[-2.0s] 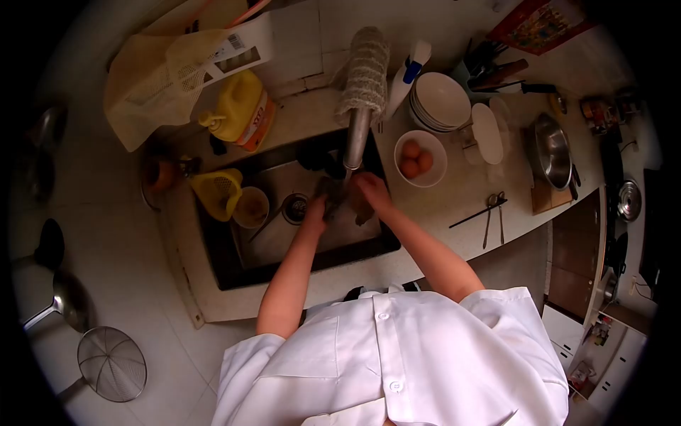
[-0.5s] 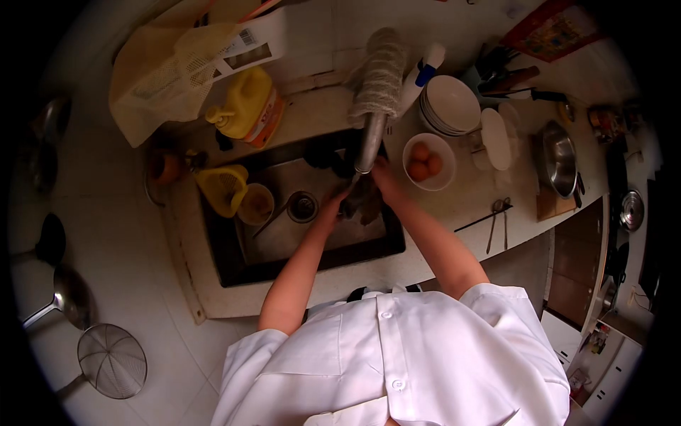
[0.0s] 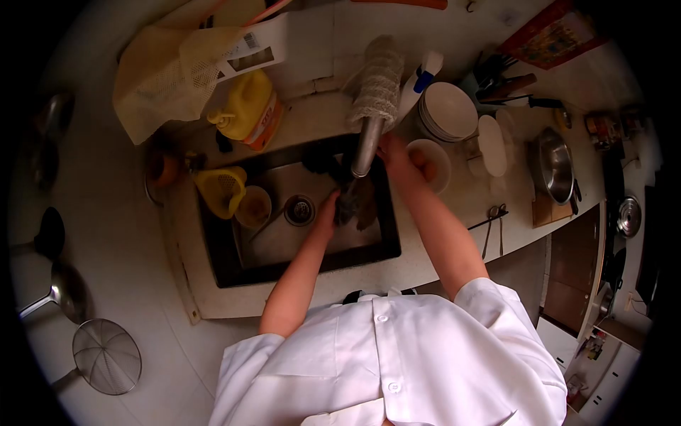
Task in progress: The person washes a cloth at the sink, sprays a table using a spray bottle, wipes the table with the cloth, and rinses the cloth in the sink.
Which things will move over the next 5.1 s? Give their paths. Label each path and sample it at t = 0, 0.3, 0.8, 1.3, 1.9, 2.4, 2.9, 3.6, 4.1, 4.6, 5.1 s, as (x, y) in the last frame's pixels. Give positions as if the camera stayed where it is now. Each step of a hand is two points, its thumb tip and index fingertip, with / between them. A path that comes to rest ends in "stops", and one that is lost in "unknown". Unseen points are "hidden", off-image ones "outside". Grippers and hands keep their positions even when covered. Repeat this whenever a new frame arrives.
grey cloth: (347, 207) (343, 205) (348, 209) (338, 226) (346, 221) (354, 221) (355, 216) (344, 233) (348, 225) (346, 222) (353, 220)
small metal tap handle: (389, 134) hidden hidden hidden (388, 119) stops
left hand: (337, 190)/(346, 192) (335, 191)/(341, 193) (334, 193)/(339, 193) (330, 198)/(342, 202) (336, 190)/(345, 196) (356, 194)/(348, 190) (358, 207)/(357, 199) (348, 226)/(344, 228) (352, 236)/(352, 221) (346, 228)/(340, 225) (346, 223)/(347, 218)
right hand: (387, 126)/(377, 129) (378, 134)/(372, 139) (351, 184)/(357, 186) (332, 210)/(339, 214) (342, 188)/(333, 197) (345, 187)/(332, 201) (356, 184)/(350, 191) (353, 225)/(330, 212) (352, 228)/(340, 214) (349, 227)/(352, 221) (349, 230)/(351, 219)

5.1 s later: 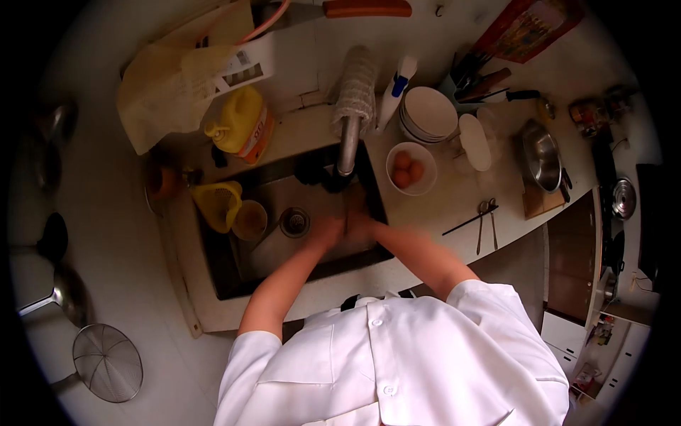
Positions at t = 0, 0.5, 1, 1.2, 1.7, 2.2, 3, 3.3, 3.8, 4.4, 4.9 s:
grey cloth: (346, 226) (351, 228) (342, 204) (330, 209) (332, 210) (321, 214) (449, 254) (508, 308) (526, 361) (537, 391) outside
white spray bottle with blue nozzle: (393, 96) (393, 96) (393, 96) (393, 96) (392, 99) (418, 107) (492, 290) (504, 330) (507, 369) (525, 390) (508, 424)
left hand: (339, 229)/(340, 224) (350, 230)/(349, 222) (352, 218)/(345, 209) (343, 217)/(330, 206) (348, 218)/(330, 209) (341, 223)/(322, 215) (455, 252)/(451, 249) (511, 312)/(510, 305) (524, 364)/(531, 361) (534, 395)/(534, 394) outside
right hand: (343, 236)/(344, 226) (354, 231)/(357, 226) (367, 185)/(363, 168) (396, 121)/(412, 106) (388, 96)/(406, 79) (420, 97)/(432, 81) (512, 284)/(514, 281) (518, 330)/(521, 330) (521, 370)/(522, 371) (533, 395)/(529, 397) outside

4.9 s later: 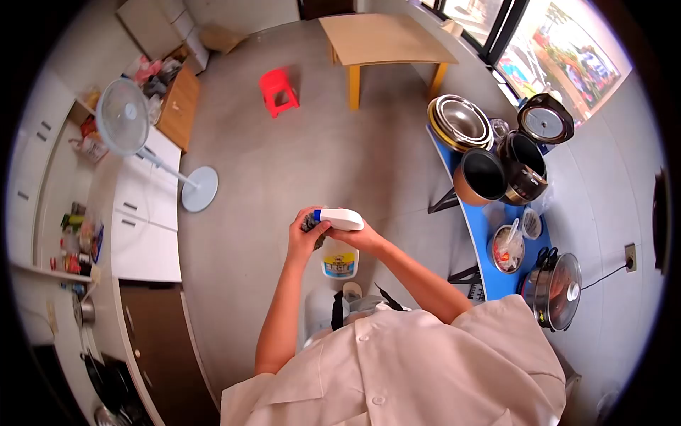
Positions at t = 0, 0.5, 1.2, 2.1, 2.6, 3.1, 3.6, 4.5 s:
grey cloth: (313, 227) (304, 104) (313, 35) (321, 18) (336, 12) stops
white spray bottle with blue nozzle: (339, 247) (320, 105) (326, 31) (348, 29) (350, 26) (348, 25) (348, 25) (356, 20)
left hand: (327, 223)/(324, 214) (309, 88)/(310, 93) (315, 32)/(316, 32) (323, 15)/(325, 16) (339, 10)/(341, 11) stops
right hand: (329, 234)/(326, 219) (307, 92)/(311, 83) (321, 30)/(324, 23) (351, 23)/(354, 25) (355, 23)/(359, 25) (354, 21)/(356, 24) (355, 22)/(358, 25) (367, 16)/(366, 19)

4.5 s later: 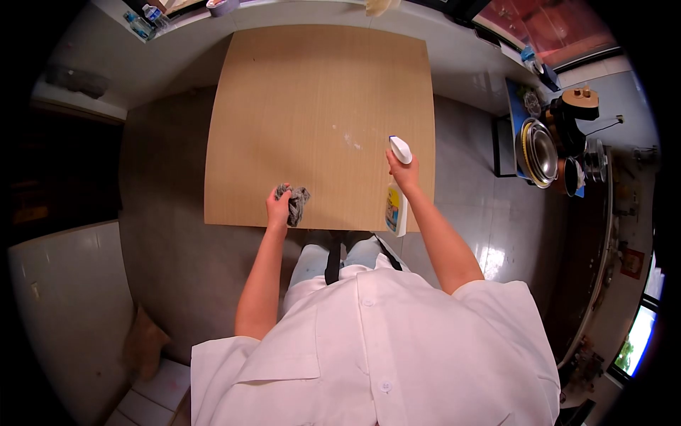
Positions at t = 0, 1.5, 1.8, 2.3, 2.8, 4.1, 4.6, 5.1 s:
grey cloth: (294, 202) (305, 200) (305, 199) (297, 203) (232, 218) (246, 228) (244, 226) (238, 231)
white spray bottle with blue nozzle: (398, 190) (425, 168) (417, 164) (396, 170) (334, 212) (345, 267) (338, 255) (340, 241)
left hand: (288, 190)/(289, 184) (301, 188)/(301, 182) (299, 187)/(299, 181) (290, 191)/(289, 186) (226, 206)/(228, 200) (243, 215)/(246, 210) (240, 215)/(242, 209) (233, 220)/(235, 215)
right hand: (385, 152)/(389, 159) (420, 129)/(421, 135) (401, 129)/(405, 131) (375, 140)/(381, 137) (319, 179)/(328, 175) (332, 238)/(342, 235) (325, 221)/(334, 219) (326, 204)/(334, 203)

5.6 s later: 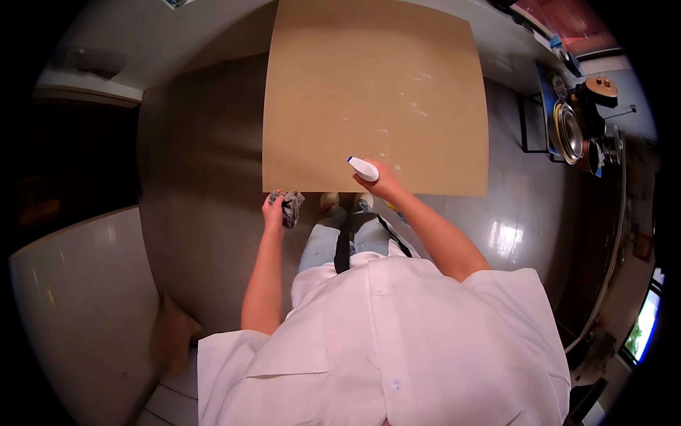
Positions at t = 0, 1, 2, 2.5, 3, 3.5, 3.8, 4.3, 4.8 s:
grey cloth: (288, 207) (278, 208) (288, 184) (368, 179) (417, 197) (423, 174) (433, 166) (496, 179) (492, 169)
white spray bottle with blue nozzle: (380, 190) (376, 163) (429, 163) (480, 208) (503, 218) (521, 179) (528, 159) (554, 139) (546, 114)
left hand: (282, 195)/(281, 190) (271, 198)/(270, 192) (284, 172)/(284, 167) (367, 165)/(366, 160) (417, 185)/(414, 179) (423, 161)/(420, 157) (433, 153)/(429, 150) (495, 170)/(491, 166) (489, 160)/(484, 156)
right hand: (354, 179)/(357, 169) (353, 122)/(360, 125) (427, 121)/(430, 126) (469, 181)/(471, 180) (498, 192)/(500, 190) (519, 150)/(521, 145) (526, 134)/(523, 130) (549, 116)/(547, 114) (538, 92)/(535, 91)

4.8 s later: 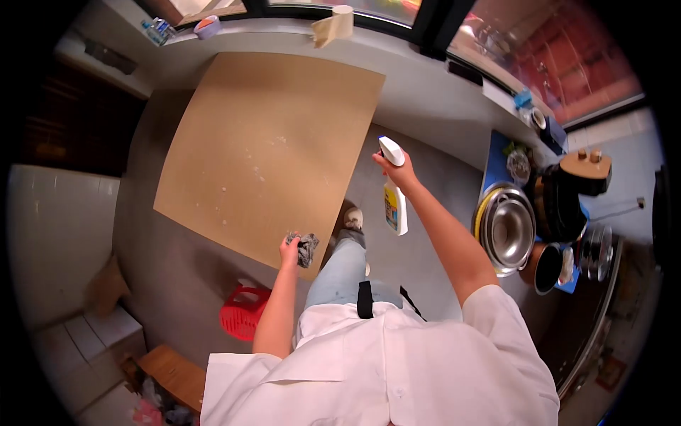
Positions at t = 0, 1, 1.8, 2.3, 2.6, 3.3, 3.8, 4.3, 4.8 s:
grey cloth: (304, 248) (289, 183) (295, 129) (297, 142) (303, 165) (355, 102) (398, 51) (397, 46) (367, 57)
white spray bottle with blue nozzle: (394, 189) (340, 70) (295, 45) (300, 54) (322, 67) (388, 66) (400, 18) (393, 12) (393, 19)
left hand: (298, 237)/(298, 232) (278, 177)/(277, 176) (282, 127)/(280, 127) (284, 139)/(282, 139) (290, 160)/(288, 160) (348, 86)/(348, 96) (402, 42)/(387, 35) (387, 32)/(386, 37) (359, 47)/(356, 50)
right hand: (375, 155)/(380, 154) (310, 52)/(315, 54) (265, 37)/(265, 37) (270, 46)/(270, 45) (302, 59)/(302, 53) (386, 49)/(388, 47) (399, 7)/(398, 7) (394, 2)/(393, 3) (385, 45)/(389, 40)

